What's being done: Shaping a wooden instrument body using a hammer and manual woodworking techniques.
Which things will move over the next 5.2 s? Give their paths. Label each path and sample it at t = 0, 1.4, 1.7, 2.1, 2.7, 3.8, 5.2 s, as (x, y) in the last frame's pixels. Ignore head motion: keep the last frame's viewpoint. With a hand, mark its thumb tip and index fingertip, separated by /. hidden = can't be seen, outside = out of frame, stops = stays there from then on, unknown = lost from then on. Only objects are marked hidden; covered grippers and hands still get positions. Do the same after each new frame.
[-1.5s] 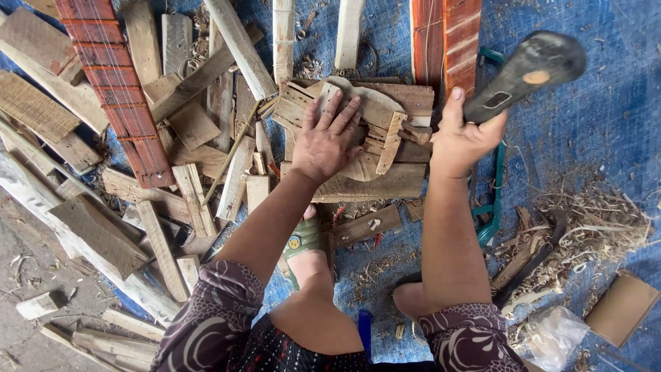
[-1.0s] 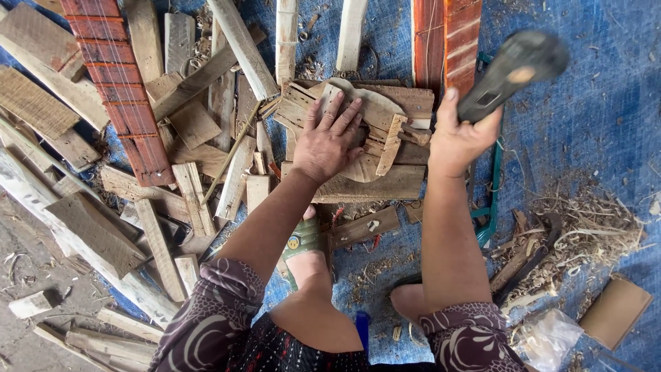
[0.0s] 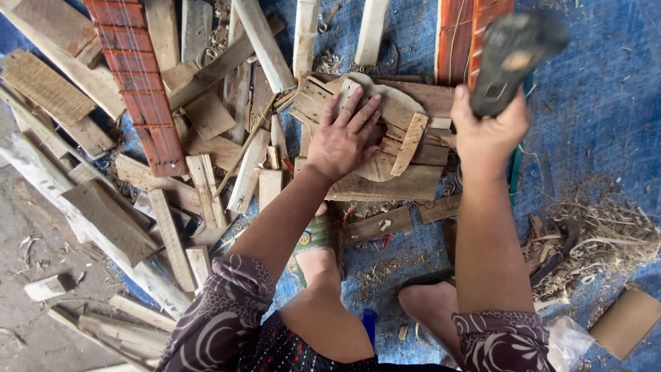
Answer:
claw hammer with black grip: (491, 98) (521, 125) (552, 166) (518, 119) (507, 71) (505, 54) (526, 67)
left hand: (375, 151)/(380, 112) (377, 148)/(380, 107) (389, 154)/(385, 99) (385, 168)/(398, 117) (386, 168)/(399, 118) (386, 167)/(400, 115) (391, 171)/(401, 120)
right hand: (460, 87)/(489, 78) (489, 109)/(511, 112) (547, 148)/(547, 149) (505, 102)/(502, 103) (494, 45)/(505, 46) (496, 29)/(496, 38) (518, 47)/(521, 49)

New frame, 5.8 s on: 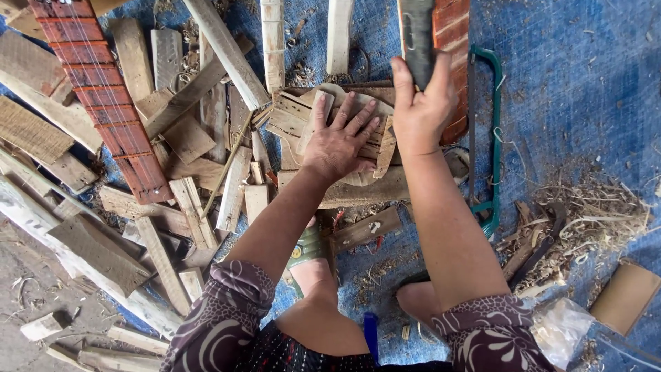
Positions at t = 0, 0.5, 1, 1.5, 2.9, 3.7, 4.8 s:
claw hammer with black grip: (420, 70) (461, 121) (410, 107) (394, 57) (498, 190) (480, 251) (431, 166)
left hand: (374, 169)/(377, 118) (369, 171)/(377, 121) (371, 171)/(375, 124) (373, 172)/(378, 118) (399, 118)/(393, 106) (322, 169)/(329, 81) (347, 177)/(329, 117)
right hand: (397, 58)/(416, 58) (431, 106)/(442, 108) (376, 102)/(398, 100) (364, 58)/(386, 43) (475, 168)/(479, 170) (490, 228)/(464, 224) (423, 168)/(438, 130)

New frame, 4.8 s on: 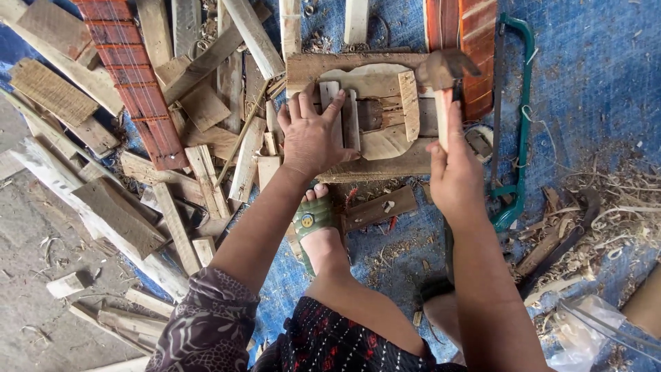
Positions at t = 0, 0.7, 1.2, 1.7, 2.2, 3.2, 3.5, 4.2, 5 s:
claw hammer with black grip: (447, 145) (447, 140) (454, 163) (448, 182) (446, 178) (448, 175) (439, 163) (447, 171) (445, 179)
rounded wooden instrument body with nailed slats: (364, 112) (365, 109) (368, 113) (367, 119) (362, 122) (367, 121) (367, 120) (367, 121) (368, 128)
left hand: (358, 157)/(342, 92) (356, 156)/(340, 93) (354, 158)/(342, 91) (425, 100)/(421, 72) (421, 92)/(412, 84) (397, 121)/(397, 79) (390, 109)/(398, 80) (387, 109)/(396, 82) (401, 130)/(398, 90)
right hand: (438, 147)/(457, 105) (439, 141)/(458, 103) (449, 162)/(474, 124) (440, 177)/(469, 144) (441, 176)/(465, 142) (442, 172)/(467, 136) (433, 164)/(449, 124) (444, 172)/(468, 140) (442, 181)/(465, 148)

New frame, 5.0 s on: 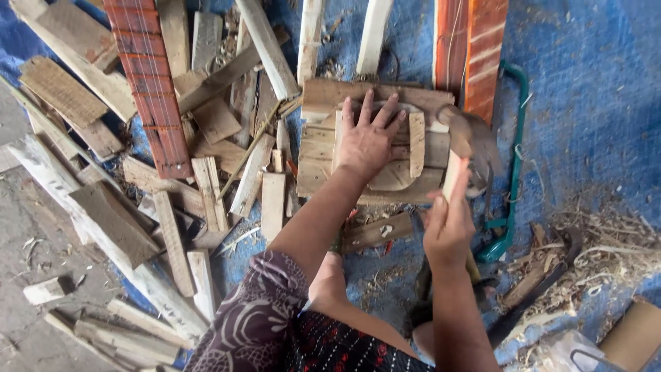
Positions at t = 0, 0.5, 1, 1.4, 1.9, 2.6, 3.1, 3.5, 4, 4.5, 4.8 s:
claw hammer with black grip: (447, 196) (469, 199) (473, 200) (434, 203) (497, 226) (504, 209) (471, 247) (450, 192) (465, 191) (459, 196) (431, 196)
left hand: (403, 151)/(402, 113) (401, 148)/(401, 110) (402, 148)/(400, 111) (402, 148)/(400, 110) (421, 128)/(405, 109) (420, 116)/(408, 111) (395, 146)/(395, 113) (389, 143)/(398, 113) (396, 145)/(398, 111) stops
right hand: (445, 198)/(466, 169) (464, 202)/(502, 178) (472, 202)/(510, 177) (435, 195)/(455, 165) (500, 192)/(478, 185) (488, 211)/(483, 181) (473, 235)/(474, 201) (442, 191)/(468, 155) (456, 196)/(490, 172) (452, 198)/(493, 178) (434, 187)/(462, 157)

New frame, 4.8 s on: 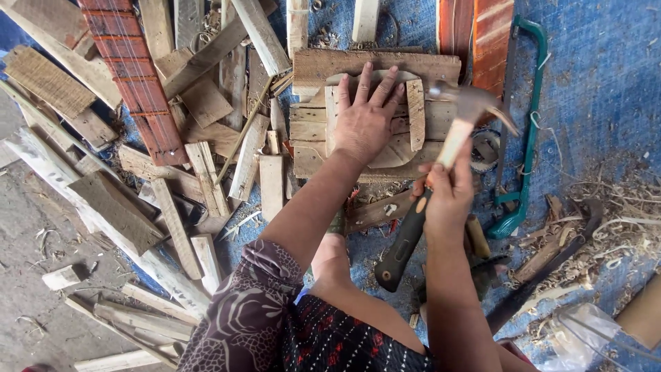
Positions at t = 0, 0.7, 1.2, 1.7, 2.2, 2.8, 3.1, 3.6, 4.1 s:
claw hammer with black grip: (434, 178) (434, 173) (429, 157) (441, 152) (439, 152) (484, 162) (464, 169) (441, 172) (441, 146)
right hand: (437, 168)/(469, 135) (428, 170)/(460, 139) (425, 172)/(428, 133) (433, 170)/(442, 131) (430, 174)/(441, 134) (475, 158)/(515, 113) (464, 155)/(498, 115) (439, 159)/(468, 119) (436, 162)/(442, 119)

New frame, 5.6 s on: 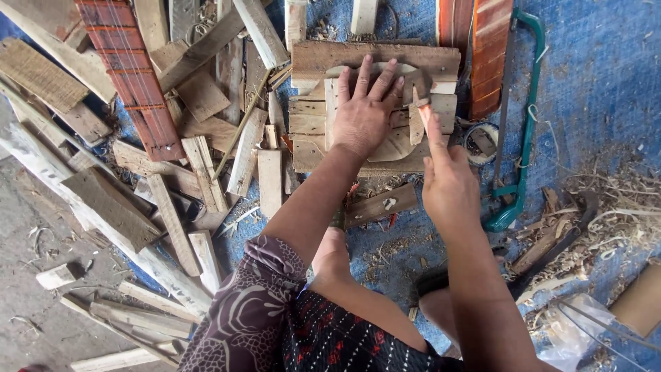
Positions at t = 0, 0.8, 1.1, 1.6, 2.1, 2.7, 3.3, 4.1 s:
claw hammer with black grip: (434, 139) (452, 152) (466, 158) (438, 164) (449, 156) (467, 156) (443, 157) (449, 156)
right hand: (431, 162)/(435, 116) (442, 160)/(463, 115) (456, 152)/(494, 115) (436, 158)/(457, 121) (442, 153)/(469, 121) (463, 162)/(495, 127) (431, 159)/(446, 136) (439, 160)/(458, 127)

